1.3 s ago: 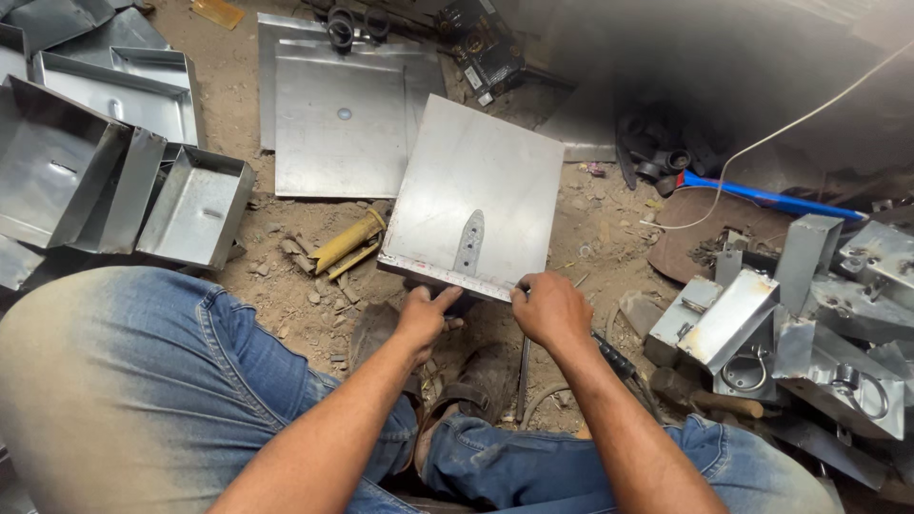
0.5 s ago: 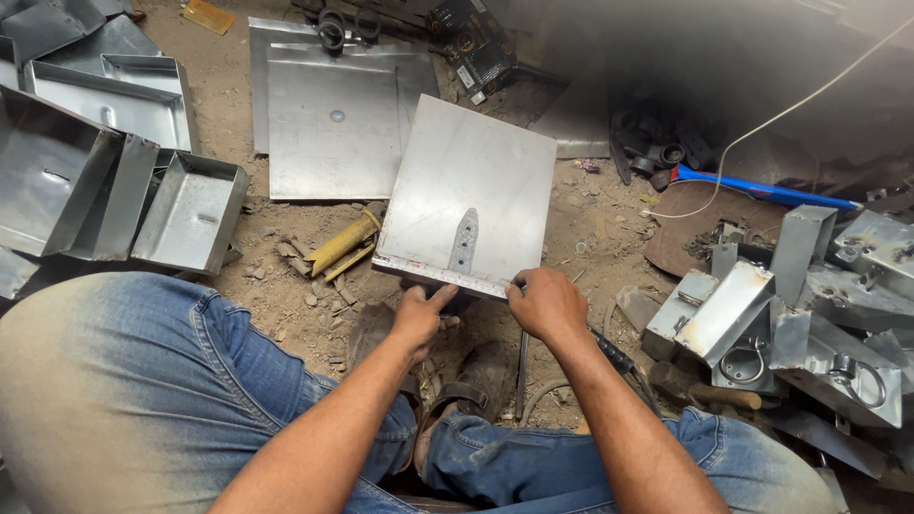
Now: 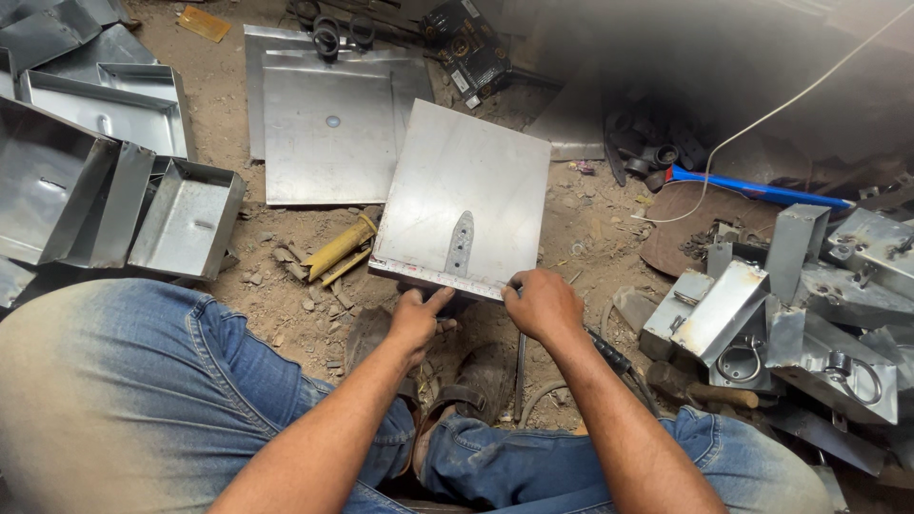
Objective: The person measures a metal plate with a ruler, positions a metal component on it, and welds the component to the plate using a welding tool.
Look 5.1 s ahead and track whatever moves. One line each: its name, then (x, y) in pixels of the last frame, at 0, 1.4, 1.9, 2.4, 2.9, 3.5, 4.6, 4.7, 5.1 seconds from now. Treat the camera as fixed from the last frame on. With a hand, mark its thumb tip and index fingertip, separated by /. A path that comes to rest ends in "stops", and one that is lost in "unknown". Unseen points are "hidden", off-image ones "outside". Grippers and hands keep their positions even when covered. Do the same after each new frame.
blue tape measure: (488, 291) (564, 265) (562, 271) (561, 271) (563, 271) (493, 241) stops
right hand: (506, 292)/(512, 290) (594, 271)/(600, 266) (587, 275)/(591, 274) (585, 276)/(591, 273) (587, 278)/(590, 278) (512, 243)/(517, 240) (513, 251)/(519, 250) stops

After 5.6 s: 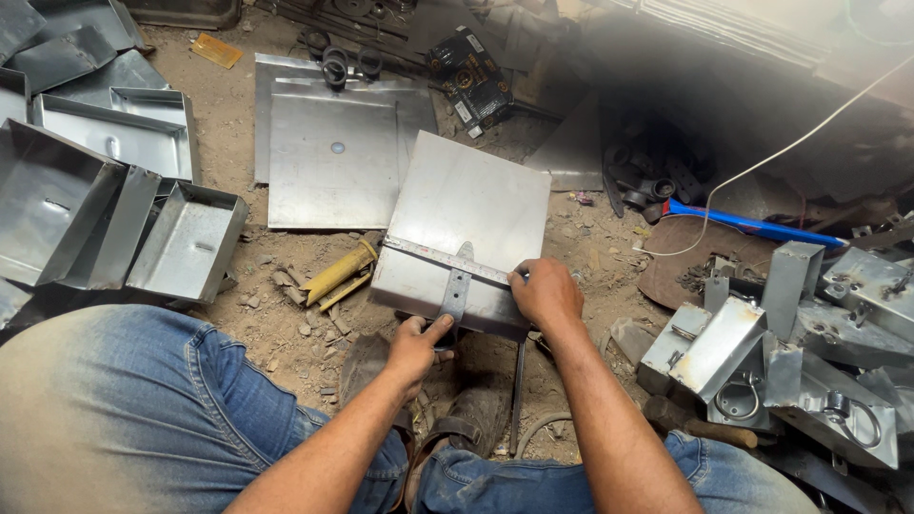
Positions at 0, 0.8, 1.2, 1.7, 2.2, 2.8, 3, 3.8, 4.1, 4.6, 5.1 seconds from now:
blue tape measure: (491, 274) (491, 274) (491, 273) (491, 274) (567, 295) (562, 299) (562, 299) (563, 298) (555, 292) (544, 286) (571, 302)
right hand: (511, 281)/(518, 278) (510, 279)/(517, 278) (510, 281)/(517, 279) (511, 280)/(516, 277) (596, 304)/(601, 302) (586, 307)/(593, 299) (585, 307)/(592, 301) (588, 307)/(591, 307) (580, 300)/(583, 302) (570, 293)/(576, 289) (597, 310)/(601, 308)

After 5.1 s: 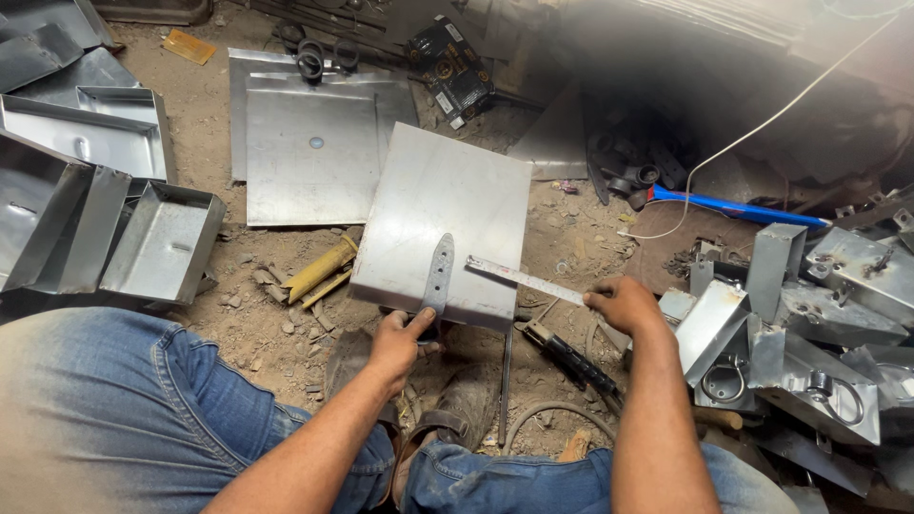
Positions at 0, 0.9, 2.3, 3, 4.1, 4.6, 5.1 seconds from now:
blue tape measure: (558, 291) (546, 289) (545, 288) (544, 289) hidden (536, 437) (536, 437)
right hand: (584, 298)/(588, 296) (569, 297)/(574, 295) (568, 295)/(573, 292) (568, 296)/(573, 292) (454, 446)/(424, 383) (472, 421)/(442, 359) (548, 383)/(532, 331)

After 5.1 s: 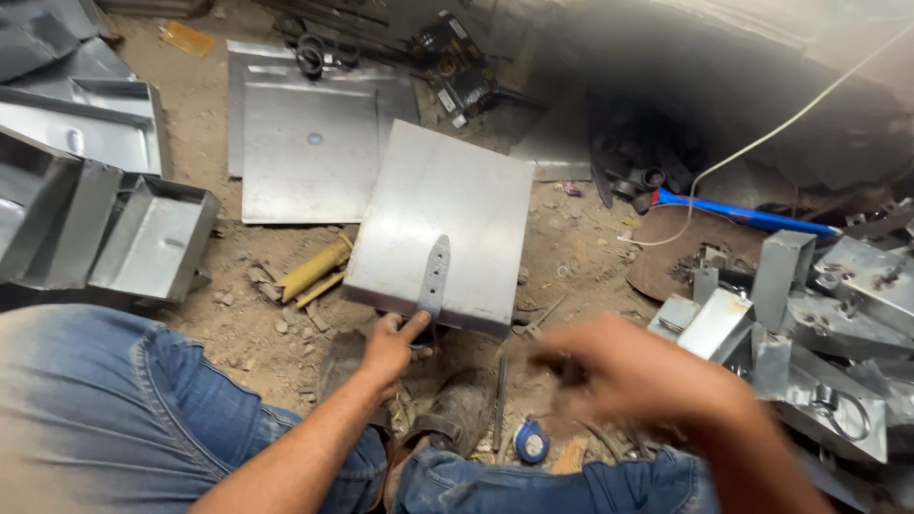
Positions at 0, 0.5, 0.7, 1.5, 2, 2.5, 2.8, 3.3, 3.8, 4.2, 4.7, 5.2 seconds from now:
welding electrode holder: (554, 354) (547, 346) (547, 347) (553, 233) (522, 237) (523, 238) (526, 237) (525, 239) (526, 238) (535, 231) (527, 237) (528, 241)
right hand: (544, 390)/(528, 334) (564, 368)/(567, 346) (565, 368)/(567, 349) (532, 249)/(545, 245) (505, 259)/(519, 254) (508, 261)/(524, 255) (509, 262)/(523, 254) (511, 263)/(524, 255) (512, 262)/(524, 251) (522, 254)/(529, 249) (514, 261)/(525, 254) (522, 261)/(531, 252)

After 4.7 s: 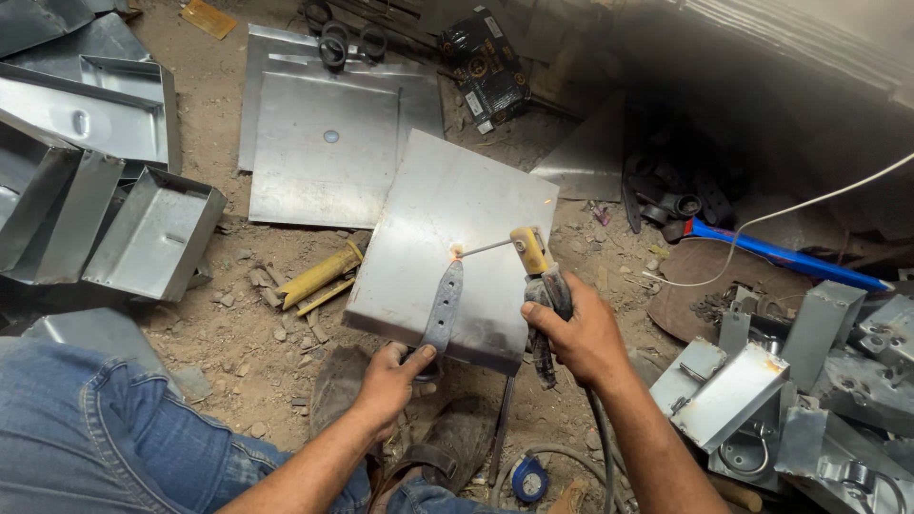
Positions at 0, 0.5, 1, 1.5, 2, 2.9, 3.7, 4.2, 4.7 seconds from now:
right hand: (527, 308)/(540, 298) (537, 308)/(547, 297) (534, 308)/(536, 289) (540, 301)/(555, 278) (530, 311)/(543, 295) (530, 310)/(536, 299) (528, 312)/(540, 298) (526, 309)/(532, 287) (530, 310)/(536, 295)

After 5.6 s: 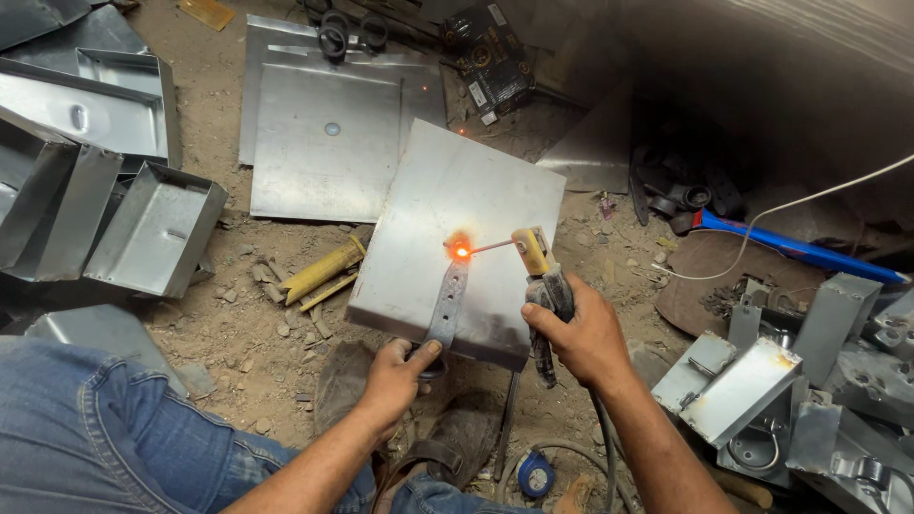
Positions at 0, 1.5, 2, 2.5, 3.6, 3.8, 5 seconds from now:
welding electrode holder: (546, 284) (600, 280) (563, 316) (554, 343) (551, 400) stops
perforated metal strap with ring end: (447, 307) (446, 306) (442, 306) (442, 306) (434, 294) (431, 295) (427, 318)
left hand: (435, 344)/(436, 350) (434, 343)/(434, 345) (429, 341)/(430, 342) (427, 342)/(430, 346) (416, 331)/(417, 332) (412, 332)/(408, 326) (377, 282)/(368, 233)
right hand: (526, 309)/(539, 295) (566, 292)/(595, 288) (558, 338)/(582, 322) (569, 368)/(571, 336) (483, 394)/(499, 361) (461, 418)/(480, 382) (537, 453)/(553, 446)

